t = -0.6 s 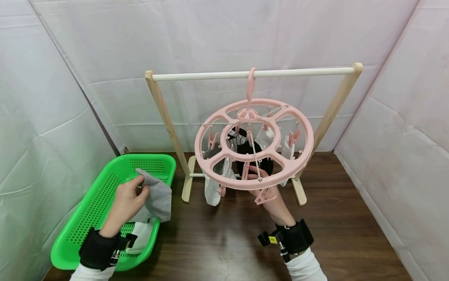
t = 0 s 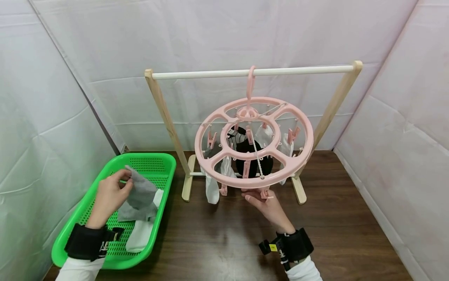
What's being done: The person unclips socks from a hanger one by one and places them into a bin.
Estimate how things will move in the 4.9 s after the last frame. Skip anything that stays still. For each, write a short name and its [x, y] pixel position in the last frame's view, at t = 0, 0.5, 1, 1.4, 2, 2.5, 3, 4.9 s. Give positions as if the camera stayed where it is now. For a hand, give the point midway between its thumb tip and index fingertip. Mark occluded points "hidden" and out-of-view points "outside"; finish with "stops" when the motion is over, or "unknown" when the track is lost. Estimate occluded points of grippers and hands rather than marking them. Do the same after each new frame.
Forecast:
gray sock: [141, 191] [148, 202] stops
white sock: [214, 185] [214, 185] [214, 185] [214, 185] [214, 185] [214, 185] [214, 185] [211, 199]
left hand: [139, 176] [146, 178] [163, 180] [172, 186] [185, 191] [192, 195] [199, 201] [200, 199]
right hand: [246, 190] [247, 192] [248, 191] [242, 190] [232, 175] [223, 171] [212, 166] [216, 183]

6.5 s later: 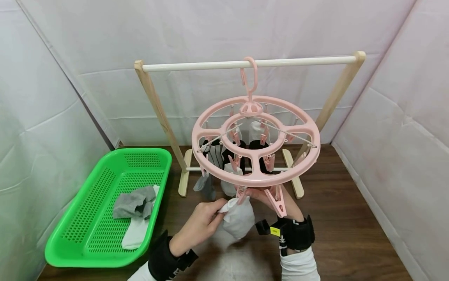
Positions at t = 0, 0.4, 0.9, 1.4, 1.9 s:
white sock: [236, 219] [236, 220] [229, 220] [211, 215] hidden
left hand: [230, 208] [232, 209] [225, 210] [206, 206] unknown
right hand: [248, 185] [249, 184] [260, 180] [271, 176] unknown

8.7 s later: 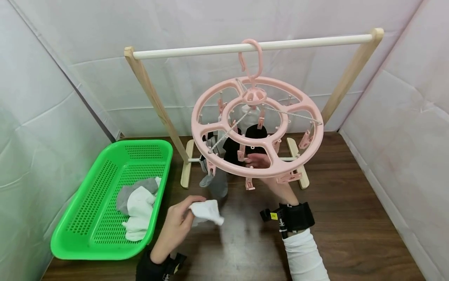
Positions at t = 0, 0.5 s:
white sock: [206, 212] [165, 193]
left hand: [202, 200] [163, 182]

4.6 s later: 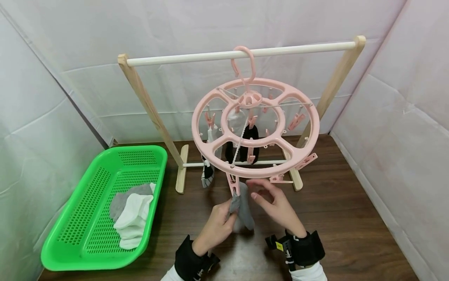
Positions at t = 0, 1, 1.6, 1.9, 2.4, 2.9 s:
gray sock: [242, 208] [247, 210] [246, 211] [243, 212] [237, 218] [217, 216]
left hand: [241, 207] [246, 211] [240, 212] [238, 213] [235, 213] [215, 213]
right hand: [251, 186] [242, 176] [247, 175] [248, 175] [249, 170] [252, 170]

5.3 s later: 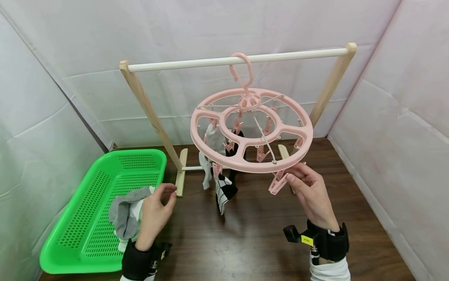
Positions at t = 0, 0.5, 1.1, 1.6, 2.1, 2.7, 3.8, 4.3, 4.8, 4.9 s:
black and white striped sock: [224, 192] [224, 192] [228, 190] [227, 201] [232, 205] [240, 208] [250, 207] [249, 207] [241, 205] [241, 204]
left hand: [181, 187] [217, 182] [225, 188] [223, 202] [232, 207] [244, 208] [245, 215] [249, 212] [243, 203] [240, 204]
right hand: [285, 168] [286, 169] [285, 169] [282, 168] [278, 190] [257, 184] [242, 171] [242, 173] [252, 164] [253, 164]

